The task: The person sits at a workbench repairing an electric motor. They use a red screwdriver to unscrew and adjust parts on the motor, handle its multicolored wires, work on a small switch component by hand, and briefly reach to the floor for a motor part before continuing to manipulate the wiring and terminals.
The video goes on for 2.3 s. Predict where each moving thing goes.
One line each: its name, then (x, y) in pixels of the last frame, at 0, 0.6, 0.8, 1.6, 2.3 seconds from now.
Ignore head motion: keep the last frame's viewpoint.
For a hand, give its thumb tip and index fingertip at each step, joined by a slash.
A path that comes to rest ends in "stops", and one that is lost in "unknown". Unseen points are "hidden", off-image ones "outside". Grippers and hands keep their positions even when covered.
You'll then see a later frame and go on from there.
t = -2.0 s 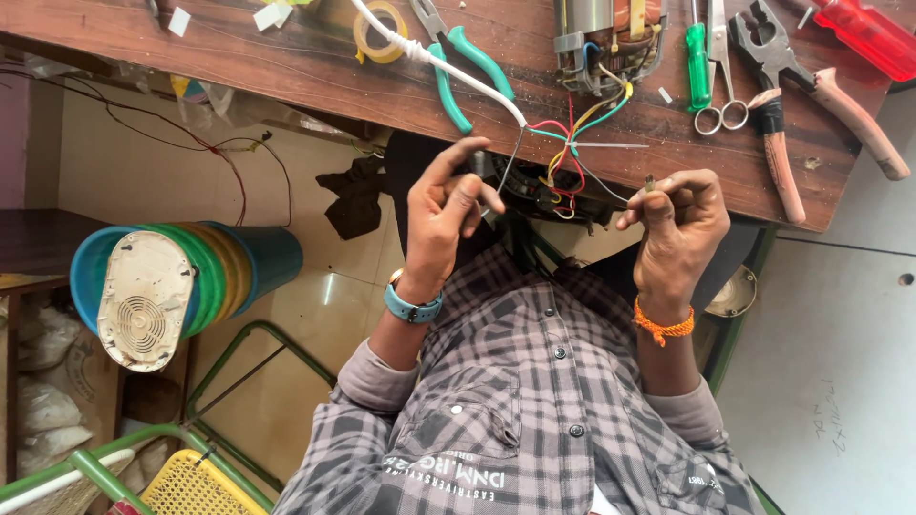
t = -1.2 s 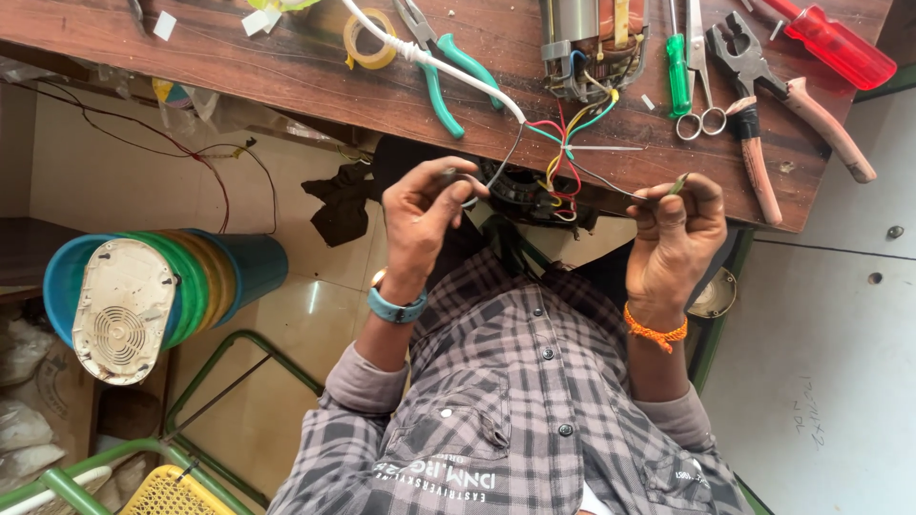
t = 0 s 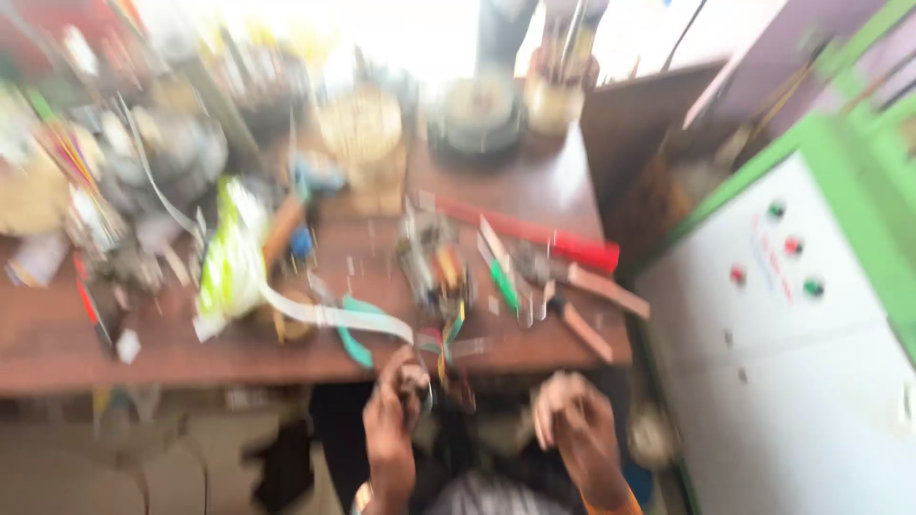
left hand: (386, 386)/(405, 351) (442, 373)/(449, 358) (437, 379)/(445, 357) (429, 404)/(427, 389) (416, 388)/(408, 374)
right hand: (576, 409)/(567, 416) (467, 375)/(462, 367) (465, 377)/(461, 366) (445, 397)/(445, 386) (513, 298)/(483, 304)

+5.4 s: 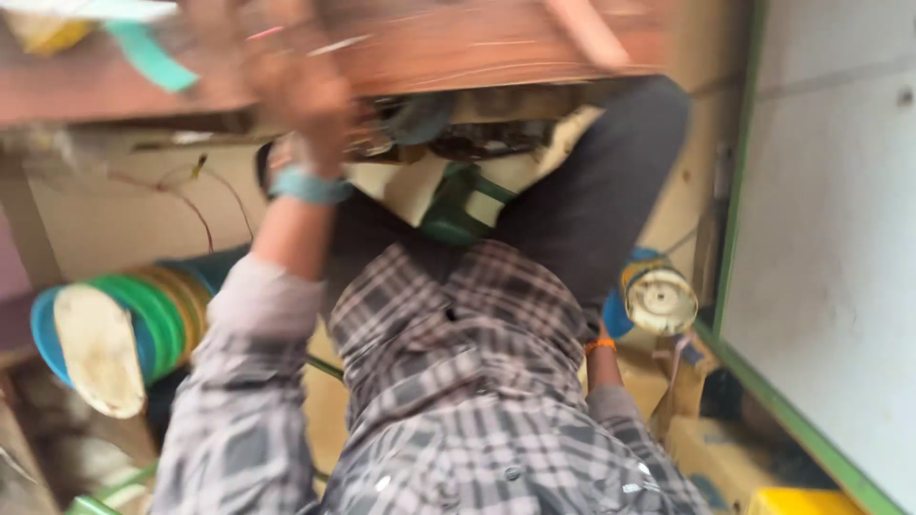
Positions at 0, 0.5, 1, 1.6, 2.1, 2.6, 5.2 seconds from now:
thin gray power cord wire: hidden hidden hidden (158, 74) (111, 112) (146, 93) (155, 118)
left hand: (319, 12)/outside (361, 51)/(313, 20) (146, 4)/outside (45, 41)/(94, 57) (85, 125)/(69, 98) (100, 80)/(101, 52) (94, 112)/(78, 91)
right hand: (581, 284)/(587, 290) (543, 284)/(555, 288) (503, 174)/(512, 182) (483, 152)/(489, 159) (486, 279)/(488, 279) (495, 70)/(519, 47) (393, 71)/(399, 44)

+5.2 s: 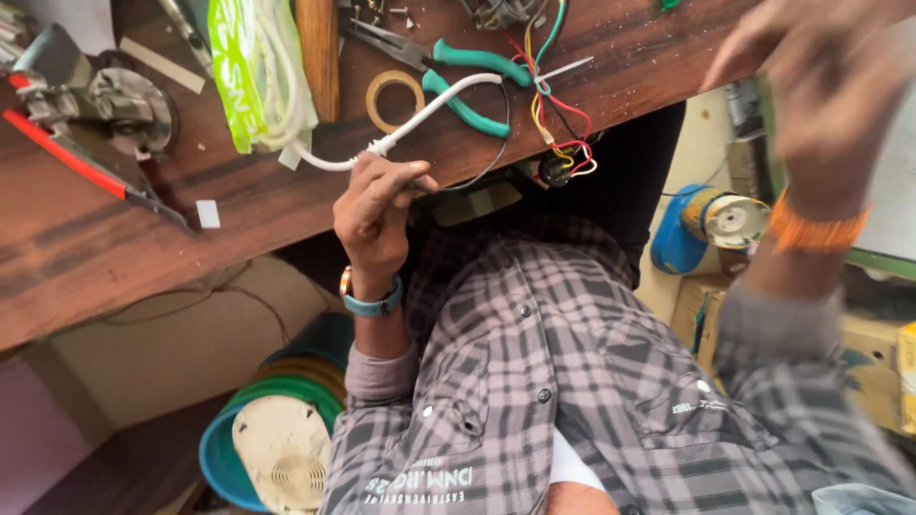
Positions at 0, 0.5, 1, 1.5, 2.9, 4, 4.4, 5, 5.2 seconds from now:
black rotary switch with colored wires: (554, 170) (554, 170) (554, 170) (554, 170) (548, 191) (504, 186) (511, 183) (523, 179) (518, 178)
thin gray power cord wire: (491, 164) (490, 166) (474, 170) (475, 169) (524, 109) (480, 166) (498, 165) (510, 155) (508, 151)
black wire with green sleeve: hidden hidden (596, 85) (598, 54) (617, 10) (598, 96) (579, 118) hidden hidden
left hand: (413, 181)/(419, 162) (416, 221)/(416, 198) (386, 221)/(390, 200) (370, 247)/(371, 215) (517, 181)/(531, 140) (510, 198)/(486, 151) (515, 201)/(501, 157) (527, 181)/(526, 158) (526, 182)/(520, 156)
right hand: (789, 50)/(779, 30) (566, 143)/(550, 135) (670, 96)/(658, 92) (679, 3)/outside outside (588, 136)/(596, 129) (559, 172)/(563, 151) (584, 130)/(584, 116) (599, 120)/(596, 118)

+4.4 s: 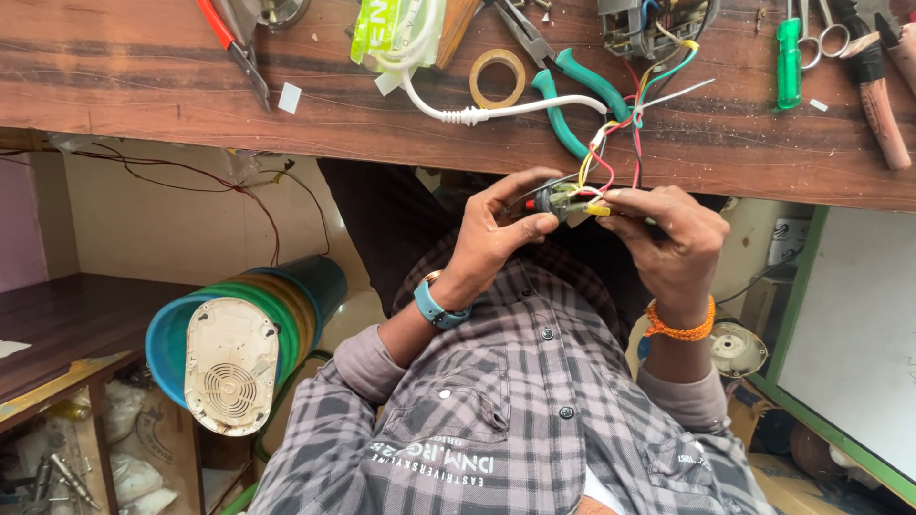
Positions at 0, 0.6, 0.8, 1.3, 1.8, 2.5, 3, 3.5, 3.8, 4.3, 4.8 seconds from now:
black rotary switch with colored wires: (555, 200) (569, 199) (566, 196) (574, 189) (574, 198) (549, 178) (553, 179) (552, 177) (562, 186) (559, 197) (571, 207)
thin gray power cord wire: (550, 182) (569, 175) (570, 171) (580, 166) (573, 179) hidden hidden hidden hidden (548, 186) (559, 194)
left hand: (550, 219)/(555, 177) (570, 205)/(577, 188) (569, 205)/(573, 183) (579, 203)/(578, 169) (567, 208)/(574, 188) (544, 181)/(555, 173) (537, 174)/(554, 161) (540, 171)/(557, 163) (553, 192)/(563, 168) (556, 223)/(563, 172) (571, 233)/(572, 176)
right hand: (600, 212)/(612, 194) (641, 181)/(644, 172) (656, 179)/(653, 179) (661, 164)/(661, 155) (618, 195)/(611, 190) (586, 168)/(572, 161) (588, 173)/(573, 169) (576, 181)/(572, 160) (580, 189)/(587, 169) (593, 200)/(594, 181) (597, 210)/(607, 202)

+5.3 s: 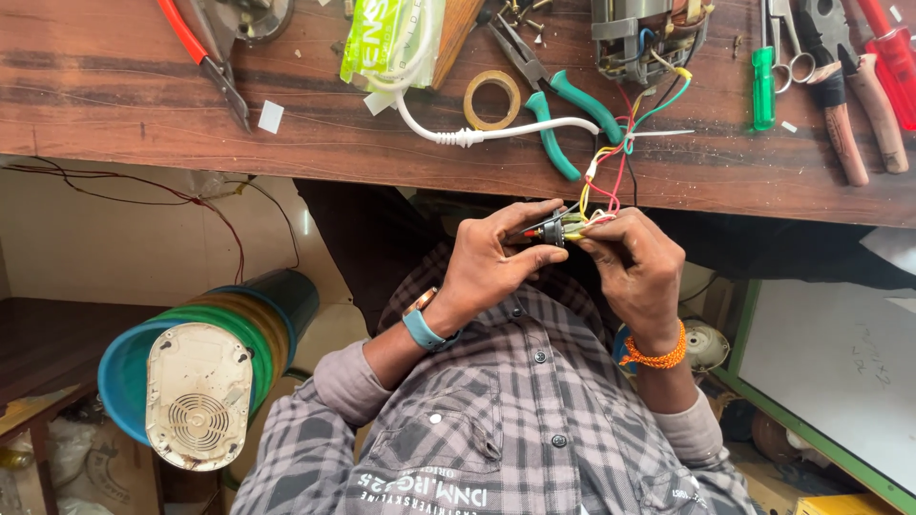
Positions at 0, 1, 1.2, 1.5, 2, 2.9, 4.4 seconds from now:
black rotary switch with colored wires: (555, 229) (551, 220) (556, 217) (548, 219) (580, 221) (591, 220) (591, 220)
thin gray power cord wire: (542, 209) (537, 206) hidden hidden hidden (589, 159) (531, 179)
black wire with green sleeve: (633, 186) (633, 186) (633, 186) (633, 186) (633, 186) (633, 186) (642, 203)
left hand: (563, 257)/(560, 201) (556, 242)/(556, 192) (563, 241)/(562, 189) (551, 245)/(550, 191) (582, 253)/(575, 183) outside (451, 225)/(470, 216)
right hand: (578, 235)/(591, 230) (579, 225)/(588, 208) (585, 222)/(594, 208) (571, 231)/(583, 206) (604, 222)/(618, 207) (708, 252)/(695, 252) (663, 232)/(661, 224)

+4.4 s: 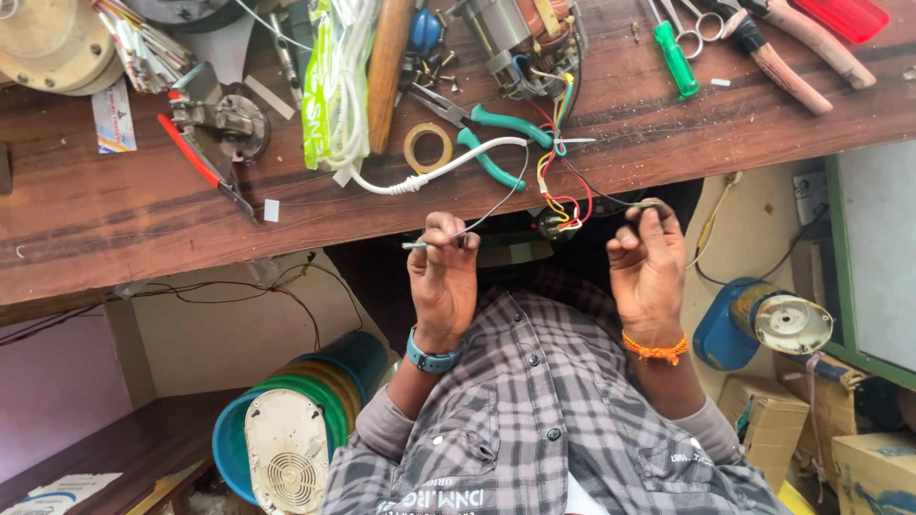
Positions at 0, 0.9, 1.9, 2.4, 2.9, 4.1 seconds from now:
thin gray power cord wire: (499, 200) (530, 199) (541, 171) (541, 167) (537, 170) (540, 179)
black wire with green sleeve: (601, 193) (579, 177) (588, 187) stops
left hand: (432, 257)/(448, 246) (472, 210)/(473, 196) (476, 242)/(464, 219) (485, 237)/(481, 221) (465, 237)/(464, 223) (491, 249)/(491, 230)
right hand: (654, 213)/(650, 205) (643, 176)/(650, 169) (488, 221)/(487, 208) (490, 224)/(492, 213) (487, 230)/(492, 215) (505, 234)/(514, 225)

